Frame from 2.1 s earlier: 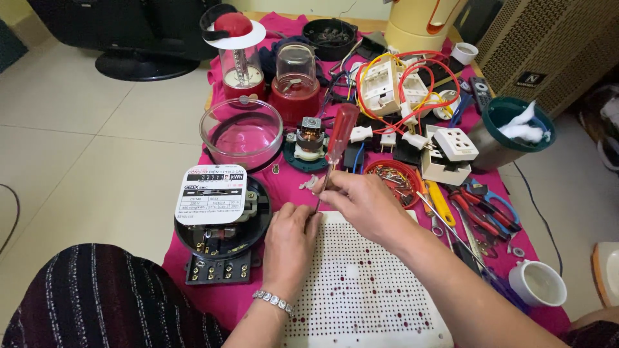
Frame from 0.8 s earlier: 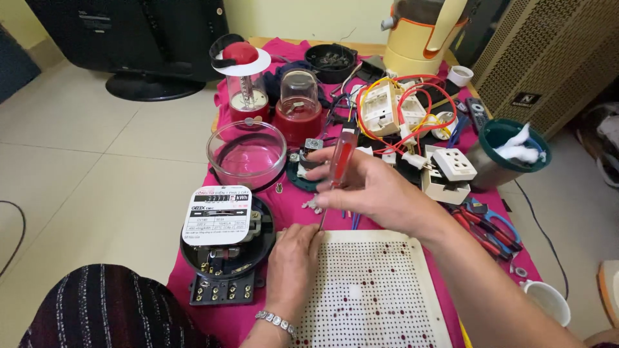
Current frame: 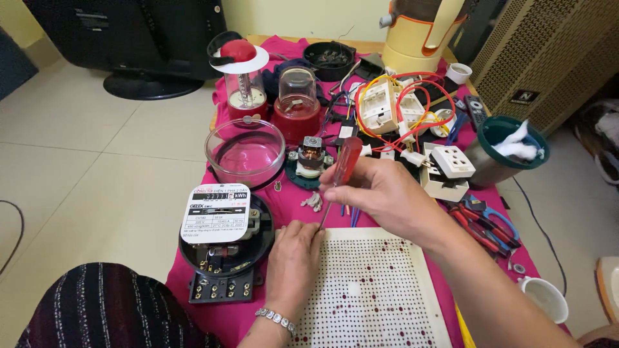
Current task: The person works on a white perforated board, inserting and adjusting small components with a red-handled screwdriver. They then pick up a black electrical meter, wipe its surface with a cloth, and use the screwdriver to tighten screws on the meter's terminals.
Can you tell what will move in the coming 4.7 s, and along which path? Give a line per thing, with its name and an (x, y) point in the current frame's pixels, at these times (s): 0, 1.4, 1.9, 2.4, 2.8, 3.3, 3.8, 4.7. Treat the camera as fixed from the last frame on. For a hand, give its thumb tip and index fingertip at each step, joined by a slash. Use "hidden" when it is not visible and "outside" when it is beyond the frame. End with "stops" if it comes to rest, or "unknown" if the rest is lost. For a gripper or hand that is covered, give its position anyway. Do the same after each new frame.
red-handled screwdriver: (338, 184) (349, 185) (355, 189) (362, 190) (359, 188) (353, 195) (353, 196) (357, 191)
right hand: (333, 196)/(323, 187) (348, 195)/(333, 180) (348, 196)/(337, 181) (352, 198)/(341, 185) (357, 201)/(341, 178) (348, 207)/(334, 184) (352, 207)/(335, 188) (351, 202)/(358, 200)

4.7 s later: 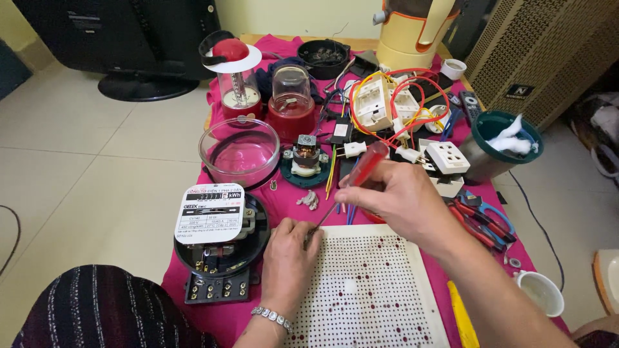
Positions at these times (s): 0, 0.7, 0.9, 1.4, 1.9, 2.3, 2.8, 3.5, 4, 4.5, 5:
right hand: (344, 197)/(351, 195) (336, 197)/(348, 189) (339, 198)/(344, 187) (343, 189)/(343, 187) (341, 197)/(340, 186) (342, 198)/(346, 186) (341, 194)/(348, 190) (339, 200)/(336, 189) (342, 193)/(336, 185) (341, 200)/(333, 175) (342, 193)/(353, 187)

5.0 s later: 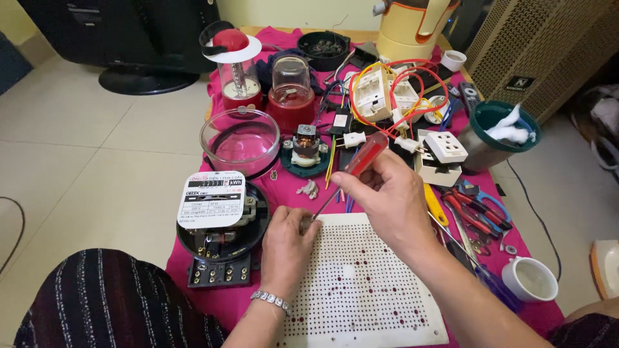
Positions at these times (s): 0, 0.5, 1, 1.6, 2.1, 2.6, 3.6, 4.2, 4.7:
red-handled screwdriver: (347, 178) (355, 176) (357, 173) (362, 192) (365, 194) (371, 196) (378, 194) (376, 198) (370, 195)
right hand: (338, 179)/(349, 174) (351, 174)/(357, 175) (350, 179)/(363, 186) (376, 194)/(369, 190) (374, 195)/(381, 202) (380, 204)/(379, 205) (385, 210)/(371, 198) (387, 206)/(386, 199) (374, 192)/(388, 203)

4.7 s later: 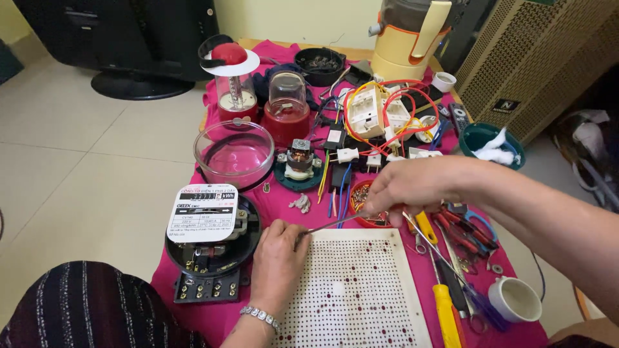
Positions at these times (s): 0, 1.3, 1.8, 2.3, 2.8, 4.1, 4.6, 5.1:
red-handled screwdriver: (366, 213) (363, 207) (355, 209) (352, 200) (345, 191) (351, 191) (352, 194) (361, 197)
right hand: (370, 211)/(383, 222) (369, 207)/(375, 216) (363, 211)/(376, 216) (367, 155)/(366, 160) (363, 124)/(349, 157) (343, 194)/(358, 176) (353, 203)/(349, 180) (358, 208)/(358, 173)

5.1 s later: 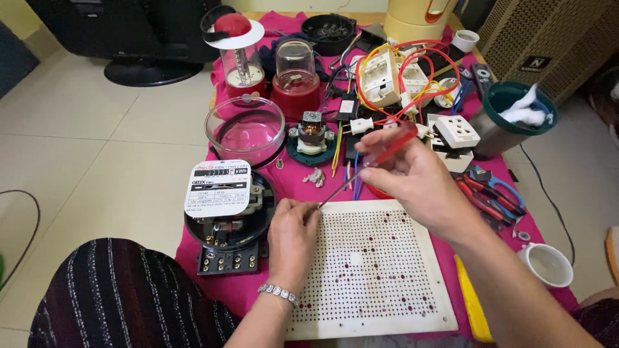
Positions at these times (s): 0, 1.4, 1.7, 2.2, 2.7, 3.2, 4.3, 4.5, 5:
red-handled screwdriver: (370, 165) (383, 209) (373, 218) (367, 222) stops
small grayish cloth wad: (314, 177) (314, 177) (314, 177) (313, 170) (352, 175) (380, 206) (542, 222) (547, 256) (549, 262)
left hand: (318, 216)/(316, 208) (320, 211)/(313, 207) (321, 210)/(316, 206) (327, 190)/(324, 180) (360, 178)/(341, 175) (353, 211)/(356, 205) (341, 223)/(336, 219) (337, 221)/(333, 216) (315, 224)/(316, 204)
right hand: (368, 178)/(367, 141) (381, 231)/(371, 210) (372, 243)/(361, 228) (377, 227)/(363, 216) (387, 191)/(387, 170) (385, 200)/(382, 192) (546, 233)/(549, 222) (553, 256)/(555, 253) (545, 267)/(561, 270)

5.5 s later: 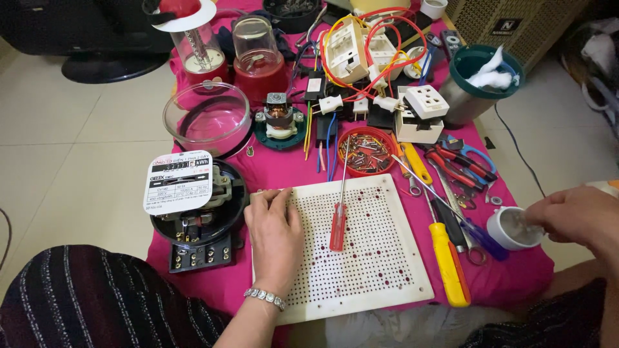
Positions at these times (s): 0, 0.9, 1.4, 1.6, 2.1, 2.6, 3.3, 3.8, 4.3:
black electrical meter with white faceplate: (194, 209) (194, 209) (194, 209) (194, 209) (194, 209) (194, 209) (206, 208) (215, 198) (281, 208)
small grayish cloth wad: (523, 228) (514, 219) (512, 221) (514, 219) (521, 212) (483, 176) hidden hidden hidden
left hand: (293, 211)/(290, 192) (295, 210)/(290, 192) (295, 211)/(290, 192) (296, 212)/(290, 192) (295, 211)/(289, 192) (287, 211)/(282, 201) (176, 231)/(144, 211) (170, 217)/(176, 203) (244, 221)/(238, 198)
right hand: (528, 222)/(536, 225) (520, 219)/(525, 218) (522, 216)/(523, 216) (520, 221)/(523, 232) (529, 208)/(530, 211) (489, 164)/(486, 185) (244, 191)/(256, 191) (261, 181)/(277, 182) (326, 192)/(327, 184)

